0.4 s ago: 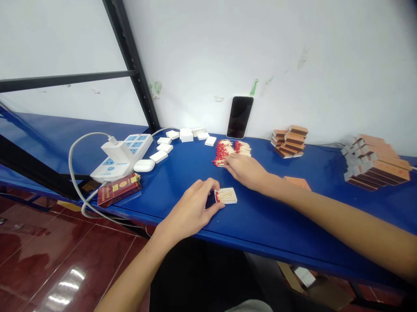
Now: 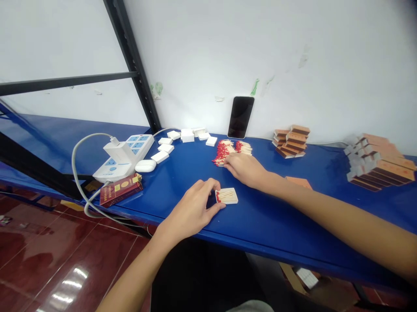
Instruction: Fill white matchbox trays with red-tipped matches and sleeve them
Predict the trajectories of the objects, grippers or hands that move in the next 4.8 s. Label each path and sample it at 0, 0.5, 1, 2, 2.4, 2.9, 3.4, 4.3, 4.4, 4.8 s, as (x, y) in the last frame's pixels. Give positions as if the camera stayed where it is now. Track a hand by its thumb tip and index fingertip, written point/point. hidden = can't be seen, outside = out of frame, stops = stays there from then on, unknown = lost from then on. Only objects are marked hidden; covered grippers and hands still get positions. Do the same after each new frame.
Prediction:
left hand: (222, 204)/(221, 194) (222, 204)/(220, 195) (223, 204)/(221, 193) (223, 204)/(221, 195) (224, 204)/(223, 192) (225, 204)/(228, 197) (225, 205)/(228, 198) (225, 188)/(230, 194) stops
right hand: (225, 164)/(227, 167) (222, 165)/(222, 167) (230, 184)/(231, 188) (229, 174)/(231, 175) (232, 194)/(234, 195) (235, 193)/(230, 198) (242, 186)/(233, 191) (231, 196)/(227, 198) (231, 195)/(227, 197) (237, 182)/(236, 186)

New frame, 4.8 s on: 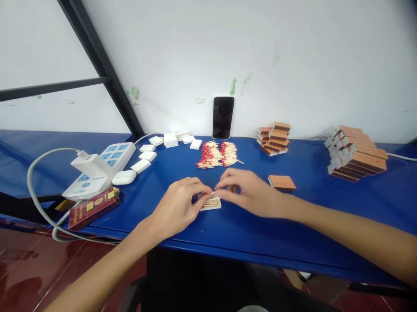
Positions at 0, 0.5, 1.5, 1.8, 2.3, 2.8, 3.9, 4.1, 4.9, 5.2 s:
white matchbox tray: (212, 202) (209, 200) (209, 200) (209, 200) (209, 201) (203, 208) (208, 207) (209, 207) (207, 208) (203, 209)
left hand: (210, 195)/(214, 198) (203, 173)/(205, 168) (207, 178)/(211, 173) (199, 179)/(200, 168) (215, 212)/(207, 193) (203, 216)/(205, 200) (203, 217)/(213, 208) (205, 219)/(212, 206) (203, 217)/(202, 200) (203, 217)/(202, 205)
right hand: (218, 188)/(218, 192) (242, 163)/(241, 167) (235, 177)/(226, 173) (239, 183)/(231, 180) (214, 182)/(215, 184) (221, 197)/(225, 199) (216, 179)/(217, 185) (214, 181)/(216, 183) (210, 184)/(212, 185) (208, 208)/(213, 211)

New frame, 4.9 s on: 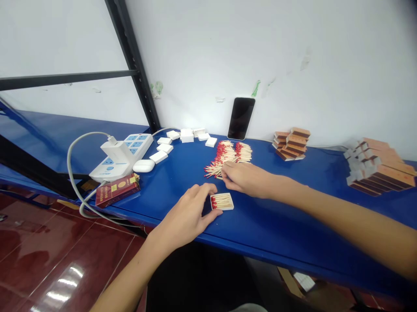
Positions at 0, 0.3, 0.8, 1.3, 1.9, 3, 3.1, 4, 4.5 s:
left hand: (219, 210)/(218, 194) (219, 210)/(219, 199) (220, 210)/(222, 200) (219, 210)/(221, 199) (219, 208)/(211, 199) (217, 209)/(208, 200) (217, 209)/(208, 200) (210, 178)/(216, 178) (214, 178)/(210, 184)
right hand: (226, 180)/(227, 182) (225, 201)/(229, 205) (225, 176)/(221, 173) (220, 175)/(220, 179) (224, 192)/(224, 195) (218, 174)/(217, 175) (215, 174)/(215, 174) (226, 193)/(225, 198) (224, 196)/(225, 202)

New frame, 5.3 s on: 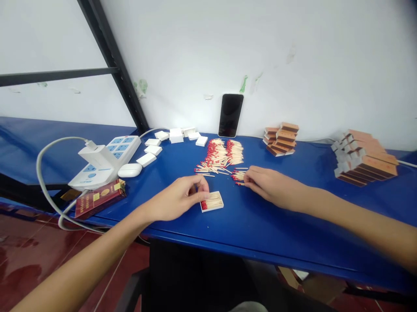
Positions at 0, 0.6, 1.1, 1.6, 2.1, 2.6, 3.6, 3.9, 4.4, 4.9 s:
orange matchbox sleeve: (291, 187) (291, 187) (291, 187) (291, 187) (291, 187) (288, 185) (248, 206) (401, 169) (370, 179) (349, 186)
white matchbox tray: (146, 159) (146, 159) (146, 159) (146, 159) (146, 159) (146, 159) (146, 159) (146, 159) (145, 154) (168, 194)
left hand: (211, 191)/(205, 195) (200, 173)/(202, 175) (203, 172)/(202, 175) (204, 198)/(204, 197) (204, 212)/(210, 197) (202, 214)/(211, 204) (198, 210)/(199, 191) (181, 180)/(181, 164) (167, 161)/(170, 153) (172, 200)/(178, 189)
right hand: (246, 183)/(250, 189) (225, 193)/(230, 197) (213, 199)/(216, 205) (225, 197)/(218, 192) (220, 208)/(209, 207) (286, 195)/(275, 179) (252, 216)/(241, 202) (376, 183)/(371, 172) (310, 171)/(301, 165) (280, 163)/(276, 162)

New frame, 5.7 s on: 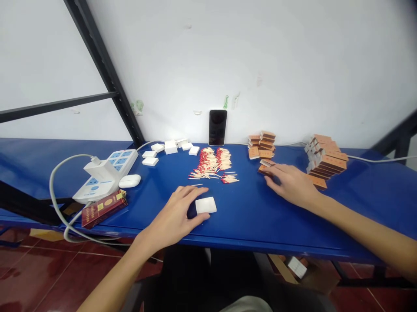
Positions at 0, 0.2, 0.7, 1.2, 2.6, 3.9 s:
white matchbox tray: (206, 205) (223, 197) stops
left hand: (203, 208)/(207, 188) (193, 186)/(194, 180) (194, 188)/(191, 195) (205, 205)/(204, 211) (215, 186)/(214, 189) (196, 180)/(194, 186)
right hand: (266, 177)/(261, 171) (251, 181)/(246, 176) (233, 180)/(229, 178) (234, 180)/(236, 185) (225, 198)/(231, 201) (241, 185)/(243, 189)

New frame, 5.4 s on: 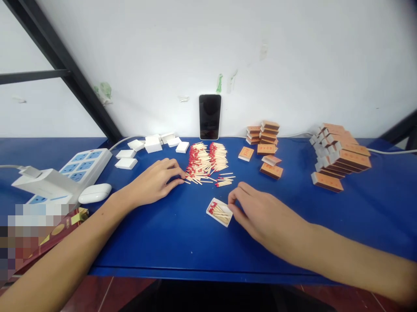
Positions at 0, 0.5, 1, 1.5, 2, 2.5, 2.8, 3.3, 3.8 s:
left hand: (183, 181)/(185, 180) (181, 179)/(181, 180) (214, 201)/(213, 206) (222, 233)/(225, 202) (230, 219)/(235, 221) (226, 214)/(225, 209) (220, 223)/(226, 196) (190, 181)/(194, 182) (187, 181)/(190, 181)
right hand: (233, 204)/(234, 210) (229, 193)/(227, 188) (230, 184)/(230, 186) (236, 186)/(237, 188) (239, 185)/(239, 188) (240, 186)/(242, 190) (240, 197)/(241, 199) (235, 184)/(231, 183) (226, 184)/(230, 184)

